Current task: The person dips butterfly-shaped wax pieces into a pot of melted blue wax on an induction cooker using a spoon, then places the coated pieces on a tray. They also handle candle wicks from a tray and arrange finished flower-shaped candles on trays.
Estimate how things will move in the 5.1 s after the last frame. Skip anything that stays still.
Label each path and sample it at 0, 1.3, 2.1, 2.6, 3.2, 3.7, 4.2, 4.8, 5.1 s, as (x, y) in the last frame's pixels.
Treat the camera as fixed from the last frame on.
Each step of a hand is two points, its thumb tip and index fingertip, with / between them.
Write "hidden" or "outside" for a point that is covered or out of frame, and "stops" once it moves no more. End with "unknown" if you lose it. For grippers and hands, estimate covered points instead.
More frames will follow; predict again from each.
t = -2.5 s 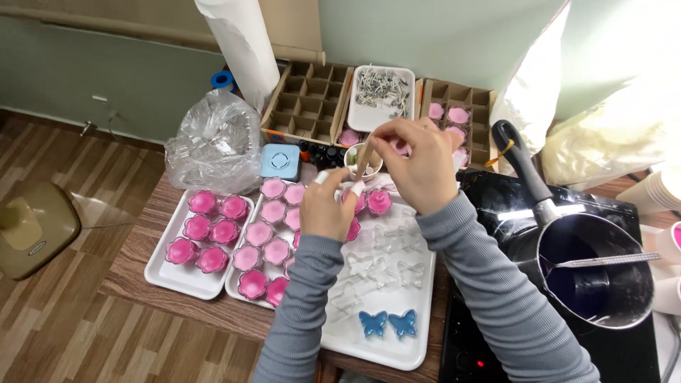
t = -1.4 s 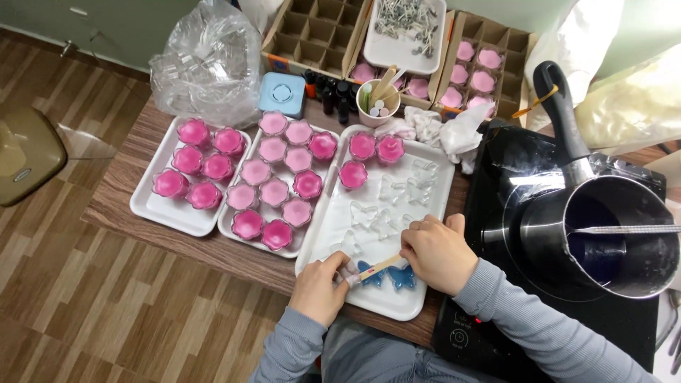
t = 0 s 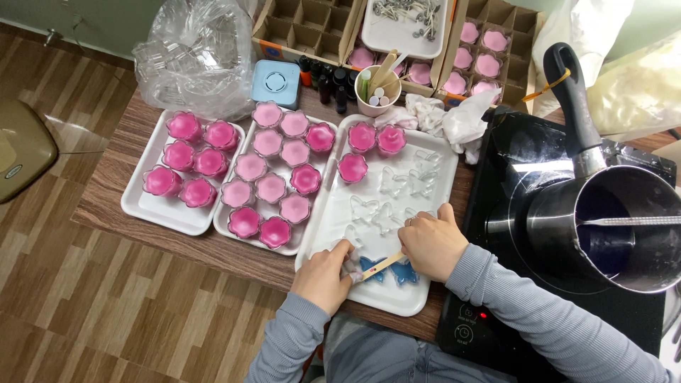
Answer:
wooden craft stick with a pink stain: (379, 267) (403, 269) hidden hidden hidden hidden hidden hidden hidden
small white tray of candle wicks: (404, 18) (404, 18) (404, 18) (416, 10) stops
left hand: (357, 277)/(349, 252) (403, 142)/(402, 122) (392, 25)/(398, 14) (378, 19)/outside (373, 12)/outside (386, 18)/(392, 6) (403, 37)/(414, 23) (397, 31)/(403, 30) (390, 19)/(395, 21)
right hand: (406, 250)/(413, 250) (424, 112)/(428, 111) (462, 32)/(447, 21) (453, 41)/(437, 40) (439, 41)/(425, 42) (432, 51)/(426, 33) (434, 29)/(433, 28) (451, 17)/(448, 12) (447, 31)/(438, 26)

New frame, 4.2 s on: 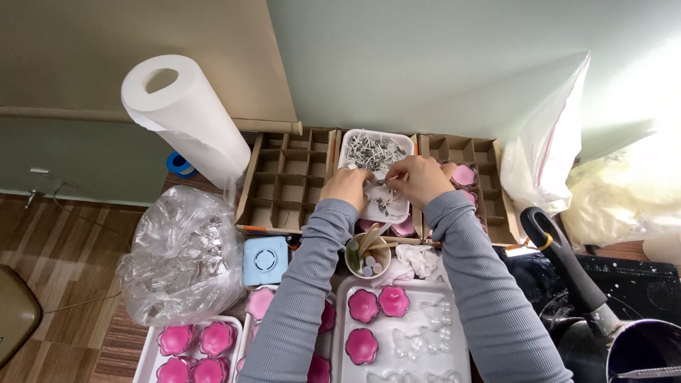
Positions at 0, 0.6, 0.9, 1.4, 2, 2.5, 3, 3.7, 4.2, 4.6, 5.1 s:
short candle wick with metal tab: hidden hidden hidden hidden hidden hidden hidden hidden hidden (376, 176) (370, 261)
short candle wick with metal tab: hidden hidden hidden hidden hidden hidden hidden hidden hidden (362, 178) (354, 267)
left hand: (366, 196)/(373, 182) (359, 190)/(364, 185) (350, 182)/(355, 180) (346, 187)/(354, 168) (351, 191)/(364, 180) (351, 194)/(361, 183) (348, 188)/(356, 168) (354, 184)/(362, 182) (350, 187)/(359, 175) (352, 193)/(359, 172) (361, 274)/(359, 248)
right hand: (393, 186)/(392, 182) (406, 172)/(402, 168) (405, 182)/(396, 177) (403, 185)/(402, 181) (404, 174)/(395, 172) (407, 182)/(385, 164) (407, 173)/(385, 152) (404, 177)/(387, 173) (388, 171)/(388, 167) (387, 166)/(383, 161) (381, 266)/(374, 252)

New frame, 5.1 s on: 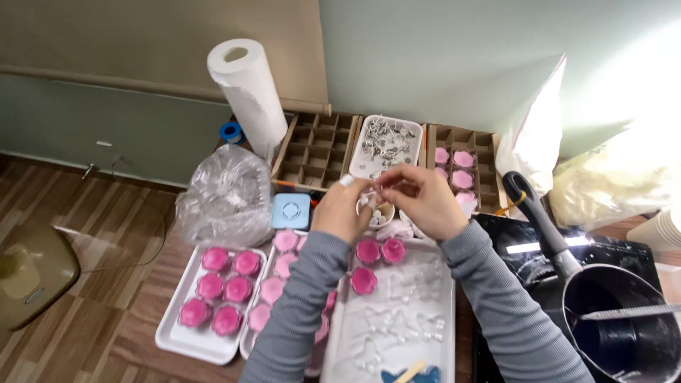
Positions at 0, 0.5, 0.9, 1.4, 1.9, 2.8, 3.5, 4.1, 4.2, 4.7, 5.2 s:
wooden craft stick with a pink stain: (408, 374) (408, 374) outside outside (383, 373) outside outside outside stops
short candle wick with metal tab: (378, 189) (381, 331) (388, 350) (398, 373) outside hidden outside outside outside hidden hidden
left hand: (370, 205)/(370, 184) (380, 339)/(376, 317) outside outside outside outside outside outside stops
right hand: (386, 193)/(381, 184) (390, 334)/(384, 324) outside outside outside outside/(403, 377) outside outside outside outside outside

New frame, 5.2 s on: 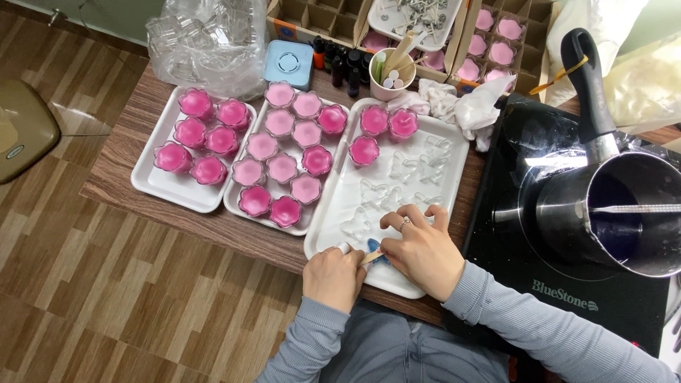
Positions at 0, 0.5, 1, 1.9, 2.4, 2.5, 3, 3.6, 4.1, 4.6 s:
wooden craft stick with a pink stain: (376, 254) (377, 253) (375, 255) (372, 258) (370, 256) (370, 256) (374, 256) (378, 253) (383, 251) (373, 227)
left hand: (366, 267)/(359, 260) (367, 267)/(361, 260) (367, 268)/(361, 259) (367, 267)/(361, 260) (366, 267)/(362, 258) (366, 267)/(362, 257) (366, 268)/(361, 259) (366, 268)/(361, 260) (370, 266)/(366, 254) (356, 253)/(350, 241)
right hand: (388, 258)/(390, 252) (388, 257)/(389, 249) (385, 255)/(392, 252) (382, 252)/(384, 244) (381, 253)/(382, 246) (381, 253)/(381, 245) (387, 252)/(390, 247) (391, 249)/(390, 245) (403, 246)/(401, 235) (408, 247)/(411, 237)

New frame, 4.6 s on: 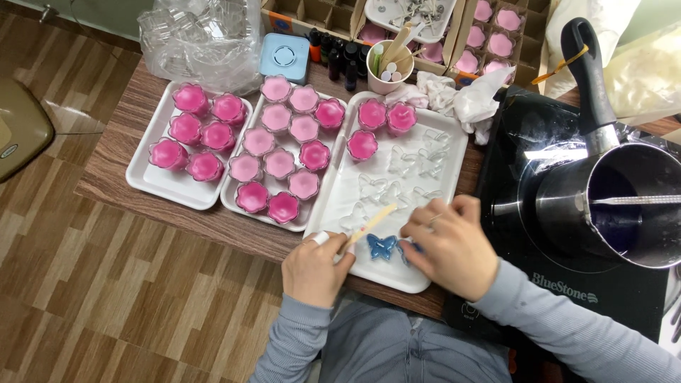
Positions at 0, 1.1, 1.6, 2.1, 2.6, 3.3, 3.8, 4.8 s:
wooden craft stick with a pink stain: (369, 224) (365, 224) (364, 224) (364, 225) (372, 221) (384, 225) (388, 203) (398, 56)
left hand: (353, 251)/(347, 239) (348, 249)/(340, 238) (347, 249)/(339, 238) (346, 250)/(338, 239) (351, 248)/(345, 234) (365, 247)/(360, 228) (371, 218)/(368, 200) (376, 51)/(380, 43)
right hand: (405, 243)/(409, 234) (394, 249)/(395, 247) (396, 250)/(393, 247) (396, 250)/(397, 249) (405, 218)/(399, 200) (405, 227)/(401, 209) (406, 205)/(407, 195) (425, 41)/(433, 32)

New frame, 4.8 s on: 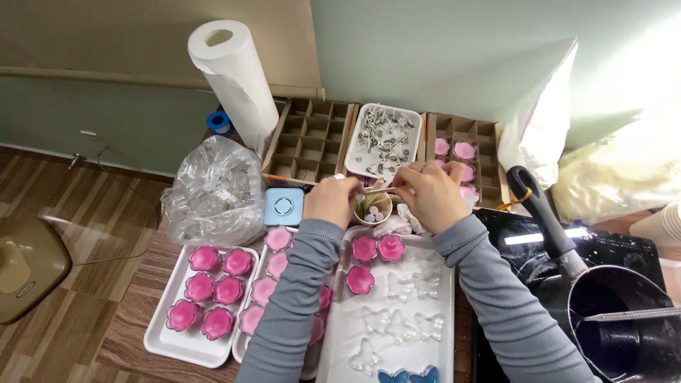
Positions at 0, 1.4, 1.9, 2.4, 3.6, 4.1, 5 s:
glass thermometer: (634, 315) (634, 315) (634, 315) (634, 315) (602, 310) (623, 319) (637, 315)
short candle wick with metal tab: hidden hidden (384, 243) (451, 359) (514, 359) (492, 359) (394, 275)
left hand: (357, 196)/(359, 189) (362, 215)/(363, 204) (376, 255)/(379, 243) (439, 361)/(440, 340) (504, 376)/(498, 353) (481, 378)/(476, 355) (388, 286)/(384, 268)
right hand: (395, 190)/(399, 182) (389, 191)/(386, 182) (401, 252)/(397, 241) outside/(468, 370) (677, 310)/outside outside (409, 282)/(413, 279)

